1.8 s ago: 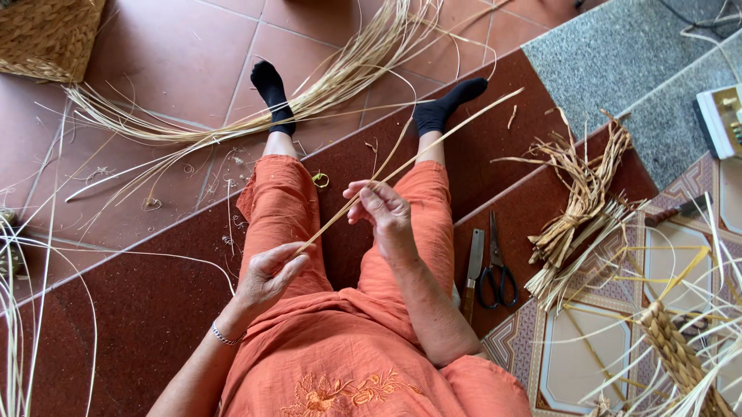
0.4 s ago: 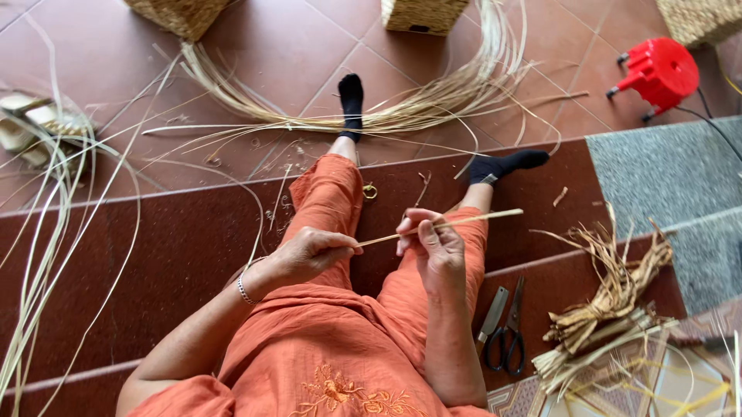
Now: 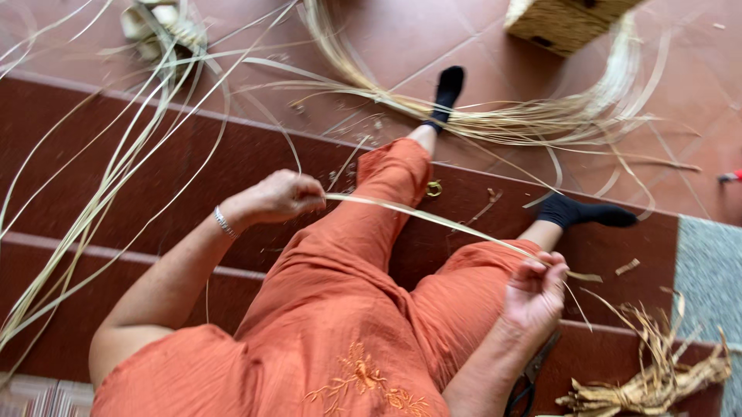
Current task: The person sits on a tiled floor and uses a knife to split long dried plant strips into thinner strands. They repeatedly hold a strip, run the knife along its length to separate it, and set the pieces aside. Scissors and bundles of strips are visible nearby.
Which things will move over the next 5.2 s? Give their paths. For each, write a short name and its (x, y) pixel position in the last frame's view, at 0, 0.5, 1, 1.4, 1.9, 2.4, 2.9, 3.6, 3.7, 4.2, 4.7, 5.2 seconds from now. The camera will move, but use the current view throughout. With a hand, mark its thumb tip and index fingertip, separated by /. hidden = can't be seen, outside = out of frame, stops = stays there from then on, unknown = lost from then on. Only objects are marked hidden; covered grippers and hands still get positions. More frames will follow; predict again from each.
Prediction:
long pale plant strip: (406, 210) (436, 125) (308, 112) (283, 167) (85, 222) hidden hidden hidden hidden hidden hidden hidden
long pale plant strip: hidden hidden hidden hidden hidden hidden hidden hidden (391, 138) (460, 176) (469, 258) (482, 292)
right hand: (570, 262)/(561, 254) (576, 266)/(573, 263) (413, 198)/(408, 193) (316, 217)/(310, 211) (307, 209)/(303, 201) (329, 209)/(324, 205) (386, 228)/(379, 222) (440, 242)/(435, 235) (440, 244)/(434, 237) (449, 240)/(443, 231) (486, 254)/(485, 244) (544, 295)/(541, 282)

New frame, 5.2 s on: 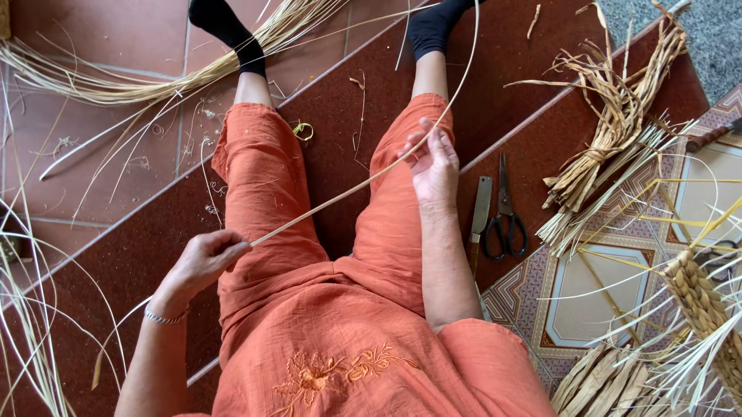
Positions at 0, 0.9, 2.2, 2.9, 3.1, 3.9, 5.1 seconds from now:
long pale plant strip: (383, 173) (376, 167) (405, 191) (418, 185) (424, 184) (382, 187) (372, 186)
left hand: (256, 240)/(255, 245) (304, 216)/(308, 208) (360, 216)/(358, 223) (296, 175)/(302, 184) (204, 165)/(210, 176) (239, 238)/(236, 233) (320, 226)/(315, 220)
right hand: (433, 124)/(423, 114) (486, 127)/(466, 119) (382, 207)/(379, 207) (401, 195)/(397, 196) (415, 183)/(411, 186) (435, 155)/(431, 157) (476, 225)/(489, 223)

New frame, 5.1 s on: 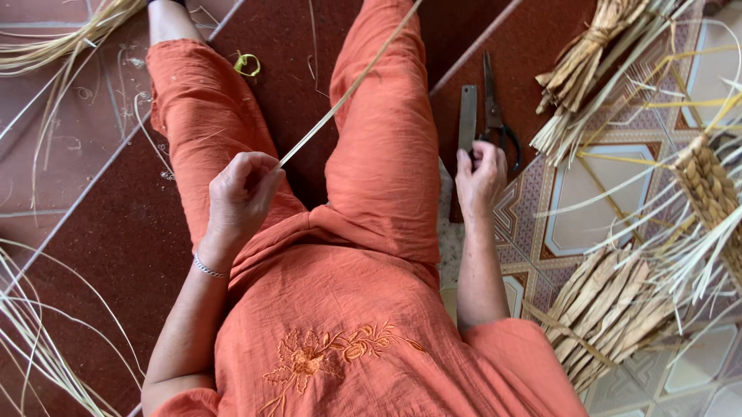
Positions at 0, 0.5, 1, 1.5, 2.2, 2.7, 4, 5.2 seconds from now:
long pale plant strip: (330, 114) (296, 117) (265, 114) (270, 149) (265, 139) (278, 108) (280, 104) (167, 55)
knife with wooden handle: (465, 145) (459, 146) (442, 119) (228, 176) (230, 149) (300, 87) (343, 65) (270, 86)
left hand: (280, 172)/(273, 166) (250, 164)/(253, 169) (236, 179)/(246, 182) (236, 196)/(233, 191) (201, 224)/(205, 223) (178, 224)/(183, 222) (154, 244)/(158, 231) (144, 191)/(152, 184)
right hand: (460, 141)/(475, 136) (455, 138)/(474, 126) (480, 106)/(464, 97) (315, 156)/(300, 135) (310, 125)/(284, 101) (345, 68)/(324, 31) (371, 32)/outside (333, 37)/(297, 20)

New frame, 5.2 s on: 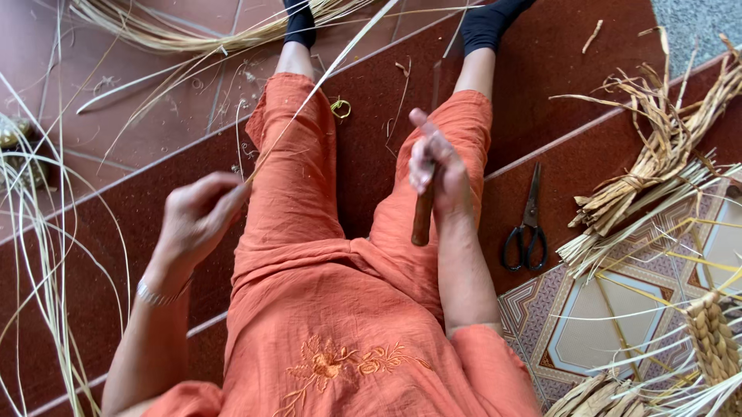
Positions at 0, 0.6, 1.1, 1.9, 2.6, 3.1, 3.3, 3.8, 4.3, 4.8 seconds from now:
long pale plant strip: (307, 101) (341, 157) (407, 159) (377, 101) (348, 169) (344, 176) (344, 184) (348, 178) (343, 177) (320, 191)
knife with wooden handle: (431, 162) (488, 56) (444, 111) (389, 179) (418, 151) (348, 227) (335, 237) (353, 220) (352, 218) (359, 201)
left hand: (241, 191)/(247, 187) (155, 307)/(161, 298) (309, 235)/(315, 235) (343, 150)/(346, 158) (254, 249)/(261, 250) (296, 225)/(302, 223) (302, 227)/(311, 222) (291, 236)/(296, 242) (275, 242)/(283, 246) (262, 254)/(269, 256)
right hand: (438, 131)/(411, 109) (504, 9)/(506, 10) unknown

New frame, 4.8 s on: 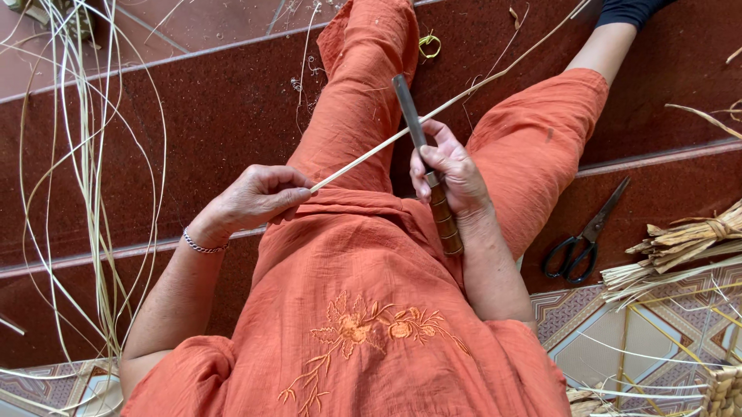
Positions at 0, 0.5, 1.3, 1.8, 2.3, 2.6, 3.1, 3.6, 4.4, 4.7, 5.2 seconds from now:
long pale plant strip: (388, 142) (388, 142) (379, 139) (382, 131) (352, 152) (349, 153) (353, 150) (384, 138) (357, 159) (356, 159) (347, 158)
knife with wooden handle: (427, 167) (388, 197) (424, 161) (382, 182) (388, 180) (389, 180) (415, 161) (385, 184) (386, 183) (399, 176) (403, 176)
left hand: (309, 193)/(314, 196) (327, 190)/(330, 191) (250, 205)/(253, 204) (348, 159)/(343, 155) (317, 176)/(314, 174) (315, 177)/(312, 176) (300, 181)/(299, 178) (355, 159)/(353, 155) (346, 168)/(344, 168) (339, 171)/(335, 173) (321, 174)/(320, 172)
right hand: (423, 148)/(416, 125) (380, 179)/(366, 163) (419, 140)/(415, 122) (376, 160)/(369, 145) (383, 158)/(375, 143) (385, 155)/(375, 142) (409, 137)/(405, 123) (381, 160)/(379, 146) (382, 161)/(377, 151) (393, 151)/(390, 143) (395, 153)/(391, 141)

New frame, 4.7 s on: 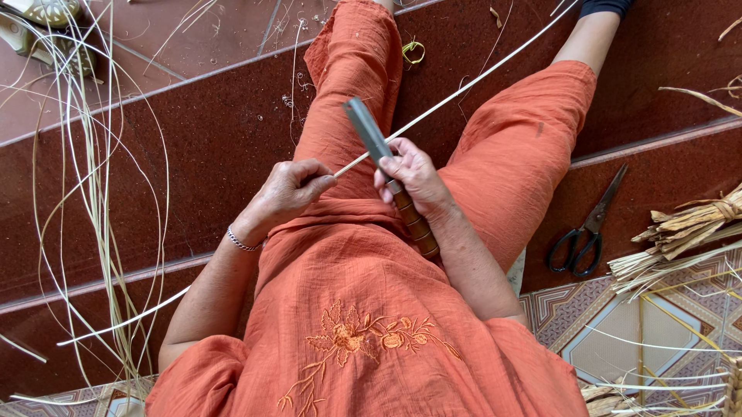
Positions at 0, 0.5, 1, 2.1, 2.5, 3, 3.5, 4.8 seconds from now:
knife with wooden handle: (392, 180) (396, 179) (404, 171) (387, 185) (398, 181) (396, 180) (397, 179) (389, 183)
left hand: (332, 180)/(329, 182) (315, 184)/(314, 182) (294, 193)/(294, 189) (350, 170)/(348, 168) (337, 178)/(335, 176) (330, 186)/(327, 183) (324, 188)/(323, 185) (302, 189)/(303, 190)
right hand: (384, 156)/(381, 148) (385, 157)/(381, 146) (400, 146)/(398, 136) (384, 163)/(381, 154) (391, 158)/(388, 149) (388, 157)/(386, 150) (391, 155)/(387, 148) (380, 170)/(379, 133)

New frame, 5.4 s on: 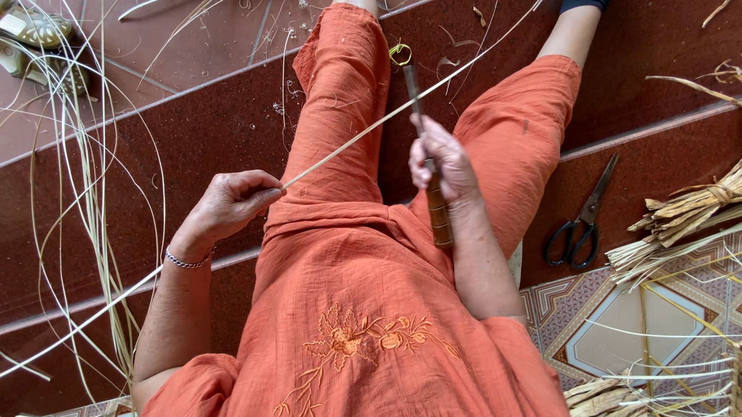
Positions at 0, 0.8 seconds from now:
long pale plant strip: (319, 163) (357, 157)
knife with wooden handle: (428, 158) (395, 180)
left hand: (279, 195)/(282, 193) (348, 167)/(345, 163)
right hand: (428, 129)/(416, 110) (386, 161)/(380, 149)

